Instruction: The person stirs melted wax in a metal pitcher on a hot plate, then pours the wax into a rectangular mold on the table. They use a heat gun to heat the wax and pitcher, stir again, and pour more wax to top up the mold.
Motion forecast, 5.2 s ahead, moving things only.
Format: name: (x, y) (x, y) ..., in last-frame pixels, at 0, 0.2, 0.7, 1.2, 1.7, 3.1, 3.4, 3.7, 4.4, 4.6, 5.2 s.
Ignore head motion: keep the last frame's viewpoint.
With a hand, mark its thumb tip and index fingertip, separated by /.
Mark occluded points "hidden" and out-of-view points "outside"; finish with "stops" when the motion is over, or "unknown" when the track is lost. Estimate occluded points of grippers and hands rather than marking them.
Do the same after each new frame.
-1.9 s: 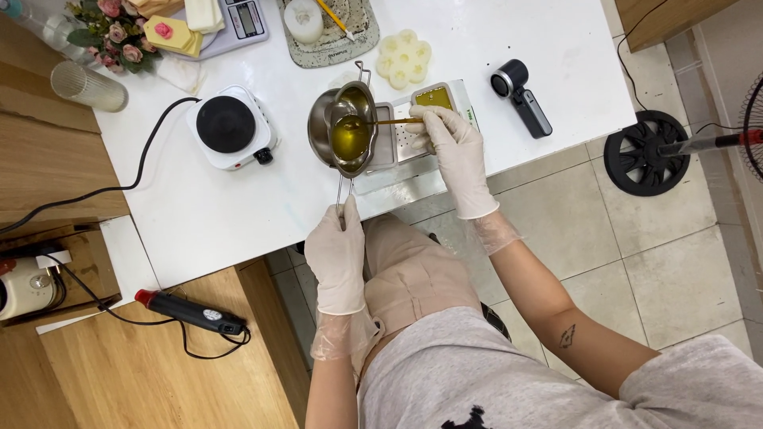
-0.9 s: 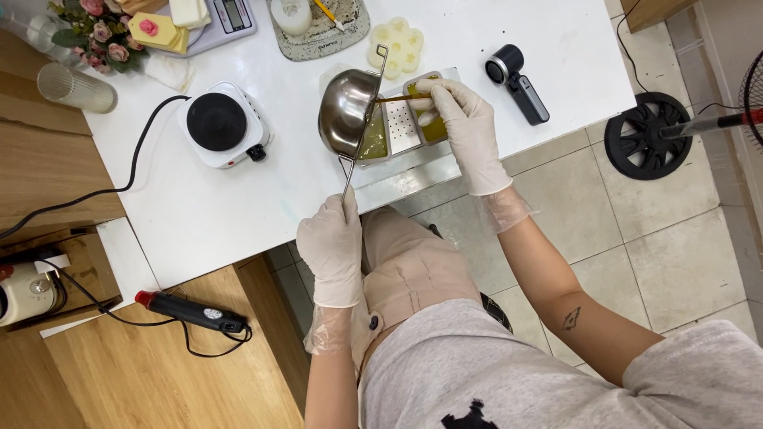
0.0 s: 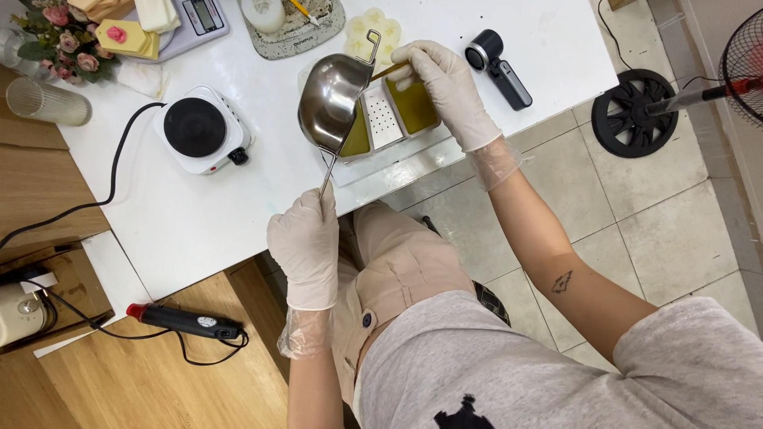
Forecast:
steel melting pitcher with wire handle: (333, 102) (335, 104) (335, 102) (338, 105) (336, 102) (343, 108) (348, 106) (345, 106) (337, 104) (335, 104) (330, 97)
small gold spoon: (381, 74) (382, 83) (383, 76) (372, 91) (373, 85) (381, 88) (382, 86) (384, 84) (381, 91) stops
right hand: (414, 52)/(395, 57) (417, 49)/(401, 58) (414, 50)/(399, 56) (388, 79)/(377, 85) (409, 59)/(396, 73) (408, 63)/(396, 75) (410, 65)/(398, 76) (408, 61)/(396, 74) (414, 57)/(403, 73) (414, 62)/(403, 76) (408, 66)/(398, 82)

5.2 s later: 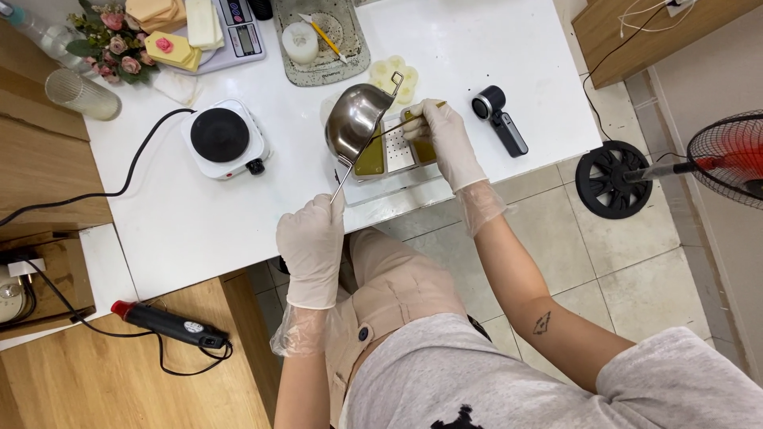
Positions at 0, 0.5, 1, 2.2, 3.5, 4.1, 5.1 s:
small gold spoon: (399, 125) (403, 128) (394, 110) (409, 111) (405, 125) (401, 131) (393, 108)
right hand: (425, 104)/(415, 117) (424, 106)/(413, 118) (413, 93)/(401, 101) (427, 90)/(415, 103) (436, 101)/(424, 114) (433, 105)/(420, 118) (424, 91)/(406, 90)

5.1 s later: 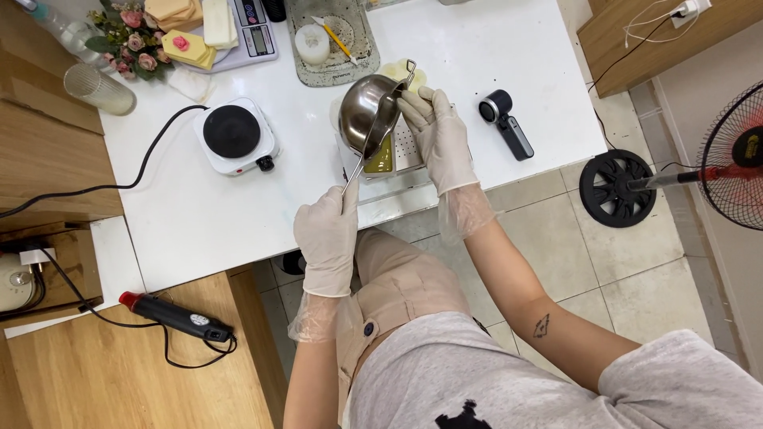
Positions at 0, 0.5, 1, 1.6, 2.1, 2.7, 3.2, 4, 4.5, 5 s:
steel melting pitcher with wire handle: (370, 114) (379, 117) (389, 118) (388, 120) (385, 118) (381, 116) (382, 119) (378, 116) (380, 114) (383, 120)
small gold spoon: (408, 107) (428, 106) (432, 106) (430, 113) (427, 111) (427, 106) (420, 118) (422, 108) (420, 105) (421, 112)
right hand: (439, 91)/(421, 90) (450, 92)/(432, 105) (446, 92)/(430, 105) (448, 95)/(432, 108) (447, 98)/(434, 107) (448, 90)/(433, 100) (441, 95)/(427, 106) (439, 90)/(426, 101) (438, 89)/(423, 99) (448, 89)/(433, 103)

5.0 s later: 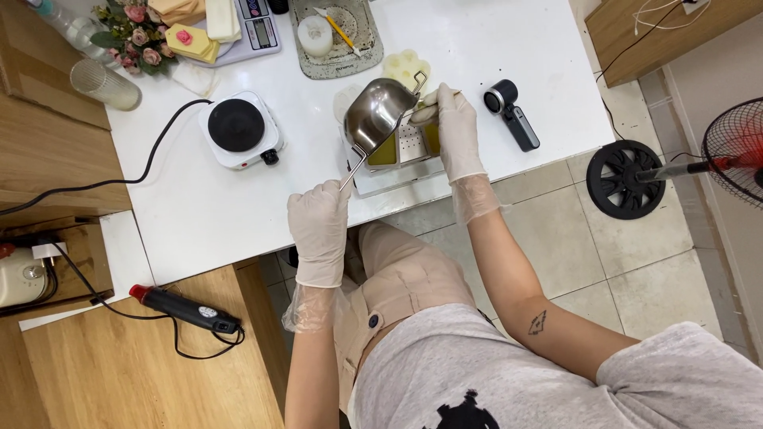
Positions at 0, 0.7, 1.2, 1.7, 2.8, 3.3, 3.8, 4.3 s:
steel melting pitcher with wire handle: (377, 116) (364, 110) (360, 112) (301, 124) (221, 139) (221, 131) (171, 150) (171, 150)
small gold spoon: (416, 107) (413, 124) (407, 125) (328, 149) (213, 156) (209, 148) stops
left hand: (349, 184)/(336, 196) (347, 179)/(334, 202) (344, 176)/(333, 199) (322, 184)/(332, 206) (270, 172)/(281, 186) (262, 176)/(266, 180) (210, 261)/(209, 257) (289, 424)/(198, 389)
right hand: (444, 84)/(429, 99) (446, 94)/(431, 109) (445, 101)/(430, 113) (408, 114)/(381, 119) (362, 246)/(348, 243) (361, 243)/(347, 241) (347, 244)/(333, 245) (303, 282)/(293, 286)

